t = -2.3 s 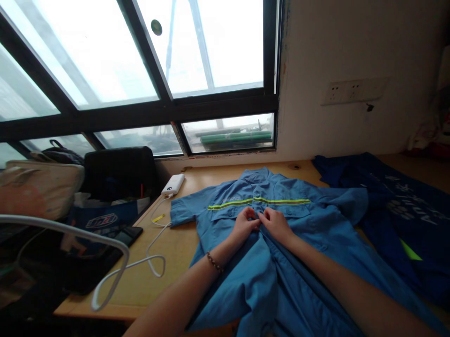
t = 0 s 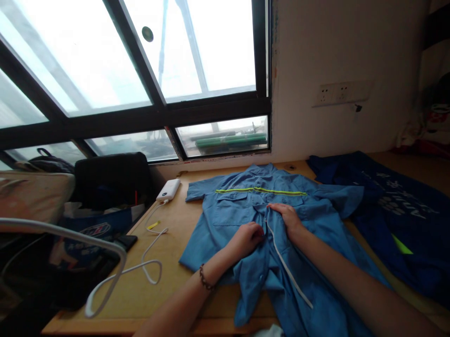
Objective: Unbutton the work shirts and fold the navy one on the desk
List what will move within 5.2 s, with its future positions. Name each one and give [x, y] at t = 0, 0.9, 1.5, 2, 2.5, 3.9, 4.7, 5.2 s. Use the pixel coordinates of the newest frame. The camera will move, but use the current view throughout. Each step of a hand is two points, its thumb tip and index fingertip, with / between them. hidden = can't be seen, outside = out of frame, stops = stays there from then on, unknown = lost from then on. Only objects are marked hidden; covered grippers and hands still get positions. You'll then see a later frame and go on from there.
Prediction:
light blue work shirt with yellow stripe: [271, 236] [270, 238] [269, 241] [268, 243] [269, 243] [266, 242] [269, 209] [268, 207]
left hand: [262, 240]/[266, 237] [257, 222]/[254, 223] [257, 222]/[258, 224] [257, 224]/[251, 223] [257, 226]/[251, 222] [259, 221]/[255, 218] [259, 199]/[255, 197] [256, 200]/[253, 197]

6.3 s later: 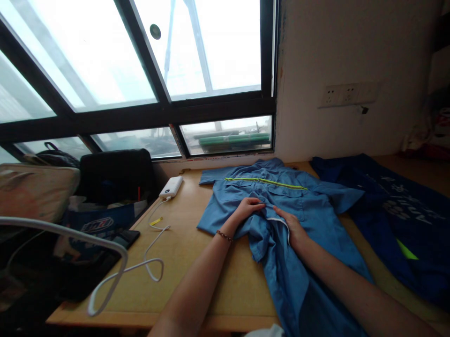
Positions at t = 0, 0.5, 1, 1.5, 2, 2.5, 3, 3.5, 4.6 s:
left hand: [266, 206]/[264, 208] [267, 204]/[264, 206] [275, 233]/[274, 232] [255, 252]/[258, 247] [269, 229]/[265, 227] [265, 218]/[261, 217] [259, 223]/[261, 222] [263, 220]/[260, 222] [259, 218]/[253, 218]

